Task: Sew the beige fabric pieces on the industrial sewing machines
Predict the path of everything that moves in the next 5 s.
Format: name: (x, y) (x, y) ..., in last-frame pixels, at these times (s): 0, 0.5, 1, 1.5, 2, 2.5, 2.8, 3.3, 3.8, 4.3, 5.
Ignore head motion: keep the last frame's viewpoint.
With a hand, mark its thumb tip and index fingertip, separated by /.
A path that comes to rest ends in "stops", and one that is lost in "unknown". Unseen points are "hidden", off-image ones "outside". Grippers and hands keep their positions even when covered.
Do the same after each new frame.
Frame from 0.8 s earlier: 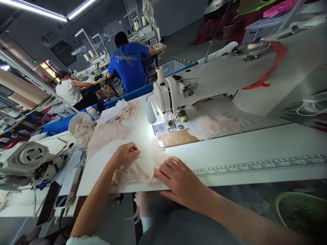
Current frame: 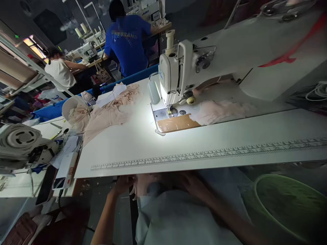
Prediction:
small pale fabric piece: hidden (210, 112) (211, 104) (162, 122) (166, 124) (168, 125) (169, 126) (170, 125) (170, 126) (172, 125) (170, 119)
sheer beige fabric piece: hidden hidden hidden (111, 117) (108, 127) (131, 129) (140, 135) (140, 134) (139, 134) (136, 135) (136, 131)
left hand: (137, 180)/(136, 178) (213, 156)/(222, 149) (209, 104)/(207, 105) (153, 123)/(153, 126) (123, 121)/(123, 122) (146, 118)/(145, 122) (168, 119)/(164, 121) (166, 120)/(164, 122) (166, 119)/(165, 121) (170, 127)/(174, 124) (170, 123)/(172, 122)
right hand: (180, 176)/(177, 177) (229, 113)/(221, 116) (224, 104)/(221, 107) (223, 107)/(224, 113) (224, 103)/(220, 107) (180, 126)/(175, 125) (178, 126)/(177, 128) (183, 123)/(181, 127) (181, 126)/(177, 127) (182, 122)/(178, 123) (184, 110)/(184, 115)

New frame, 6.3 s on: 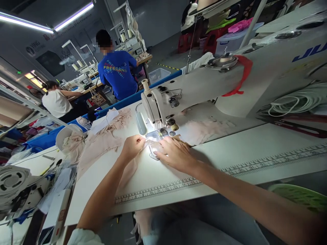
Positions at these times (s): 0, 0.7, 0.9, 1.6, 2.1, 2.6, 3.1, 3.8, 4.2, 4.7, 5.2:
small pale fabric piece: (156, 148) (157, 152) (159, 152) (162, 150) (159, 149) (164, 147) (164, 147) (166, 147) (160, 141) stops
sheer beige fabric piece: (129, 167) (117, 177) (116, 164) stops
sheer beige fabric piece: hidden (97, 147) (104, 149) (113, 164) (143, 164) (149, 168) (149, 168) (148, 171) (143, 167) stops
left hand: (143, 141)/(142, 147) (121, 153)/(121, 155) (119, 144)/(123, 143) (120, 147)/(120, 151) (149, 146)/(148, 150) (160, 146)/(158, 148) (159, 145)/(159, 147) (163, 156)/(170, 150) (160, 150)/(163, 145) stops
right hand: (157, 149)/(162, 149) (162, 146)/(167, 152) (171, 143)/(173, 148) (183, 152)/(171, 151) (169, 156)/(162, 153) (180, 152)/(171, 152) (181, 150)/(170, 148) (177, 149)/(170, 151) (182, 140)/(172, 140) (178, 138)/(173, 140) (173, 131)/(176, 138)

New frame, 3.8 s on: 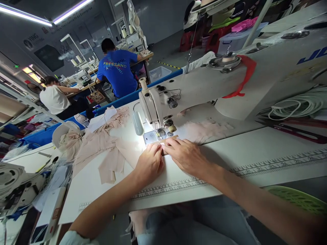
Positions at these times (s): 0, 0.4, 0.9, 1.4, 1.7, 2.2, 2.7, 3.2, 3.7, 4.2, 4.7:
small pale fabric piece: (163, 148) (157, 141) (158, 141) (158, 141) (158, 140) (147, 147) (149, 213) (175, 213) hidden hidden hidden
sheer beige fabric piece: (112, 163) (112, 163) (112, 163) (112, 163) (112, 163) (111, 160) (100, 201) (133, 223) hidden hidden hidden
sheer beige fabric piece: (143, 171) (139, 167) (139, 167) (139, 166) (139, 165) (135, 158) (129, 218) (147, 215) hidden hidden hidden
left hand: (159, 156)/(166, 151) (157, 150)/(160, 145) (158, 148)/(160, 146) (157, 147)/(160, 145) (158, 146)/(160, 143) (139, 135)/(139, 134) (106, 184)/(105, 189) (126, 218)/(124, 225) (134, 216)/(132, 215) (180, 203)/(182, 192) (189, 127)/(189, 128)
right hand: (174, 150)/(167, 151) (179, 140)/(169, 140) (175, 138)/(170, 140) (170, 131)/(173, 138) (169, 129)/(175, 138) (149, 170)/(147, 154) (156, 233)/(159, 244) (178, 198)/(177, 200) (192, 220)/(186, 220) (201, 127)/(201, 130) (200, 128)/(201, 130)

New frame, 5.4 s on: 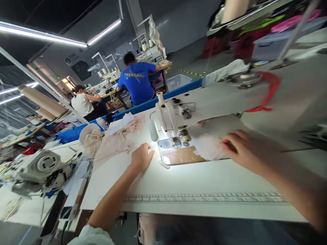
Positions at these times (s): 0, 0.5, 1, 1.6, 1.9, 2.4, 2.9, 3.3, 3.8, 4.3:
small pale fabric piece: (159, 154) (167, 157) (170, 157) (170, 159) (170, 159) (173, 159) (172, 159) (175, 158) (172, 151) (172, 151)
sheer beige fabric piece: (115, 145) (112, 153) (129, 162) (142, 168) (143, 168) (142, 168) (141, 167) (140, 166) (139, 163) (139, 161)
left hand: (150, 152)/(149, 151) (125, 149)/(127, 147) (142, 149)/(142, 151) (169, 151)/(169, 152) (169, 150)/(168, 153) (169, 150)/(168, 153) (168, 150)/(171, 153) (171, 161)/(176, 156) (171, 156)/(174, 152) (172, 156)/(173, 154)
right hand: (223, 142)/(225, 145) (225, 139)/(222, 140) (181, 156)/(176, 155) (181, 160)/(178, 161) (180, 160)/(178, 162) (186, 158)/(181, 159) (182, 159)/(181, 161) (183, 156)/(180, 157) (190, 148)/(186, 150) (184, 139)/(188, 146)

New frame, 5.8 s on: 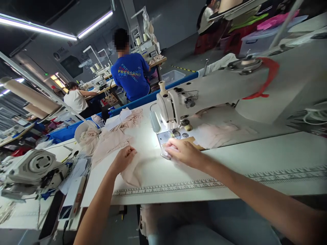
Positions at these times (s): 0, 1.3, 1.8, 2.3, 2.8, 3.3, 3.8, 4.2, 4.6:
small pale fabric piece: (166, 149) (168, 150) (168, 150) (169, 151) (171, 149) (172, 148) (172, 147) (176, 149) (173, 142)
sheer beige fabric piece: (132, 170) (132, 158) stops
sheer beige fabric piece: (110, 144) (110, 145) (119, 143) (133, 157) (156, 162) (157, 163) (156, 164) (156, 165) (152, 162)
left hand: (137, 151)/(135, 156) (127, 141)/(132, 140) (118, 131)/(120, 133) (143, 145)/(143, 151) (167, 144)/(167, 147) (167, 144)/(167, 147) (168, 145)/(169, 147) (172, 154)/(176, 148) (172, 148)/(175, 143)
right hand: (169, 148)/(168, 151) (187, 145)/(188, 152) (189, 146)/(184, 148) (186, 154)/(175, 154) (183, 155)/(174, 154) (192, 152)/(178, 149) (186, 150)/(179, 152) (187, 148)/(179, 148) (195, 144)/(185, 145)

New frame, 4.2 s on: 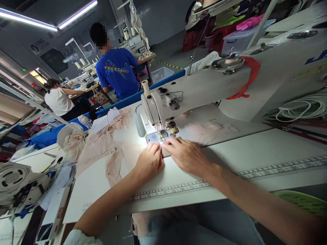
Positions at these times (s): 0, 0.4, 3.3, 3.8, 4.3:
small pale fabric piece: (163, 150) (161, 143) (181, 213) hidden hidden
sheer beige fabric piece: (113, 165) (113, 165) (141, 223) (148, 214) hidden
sheer beige fabric piece: (143, 169) (140, 165) (158, 214) (164, 211) hidden
left hand: (160, 156)/(164, 149) (160, 148)/(163, 143) (133, 219)/(129, 225) unknown
right hand: (174, 148)/(166, 148) (182, 144)/(172, 145) unknown

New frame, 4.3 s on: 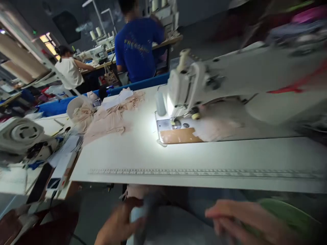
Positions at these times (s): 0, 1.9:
left hand: (142, 218)/(145, 201) (124, 123)/(125, 125)
right hand: (213, 202)/(203, 202) (230, 122)/(226, 120)

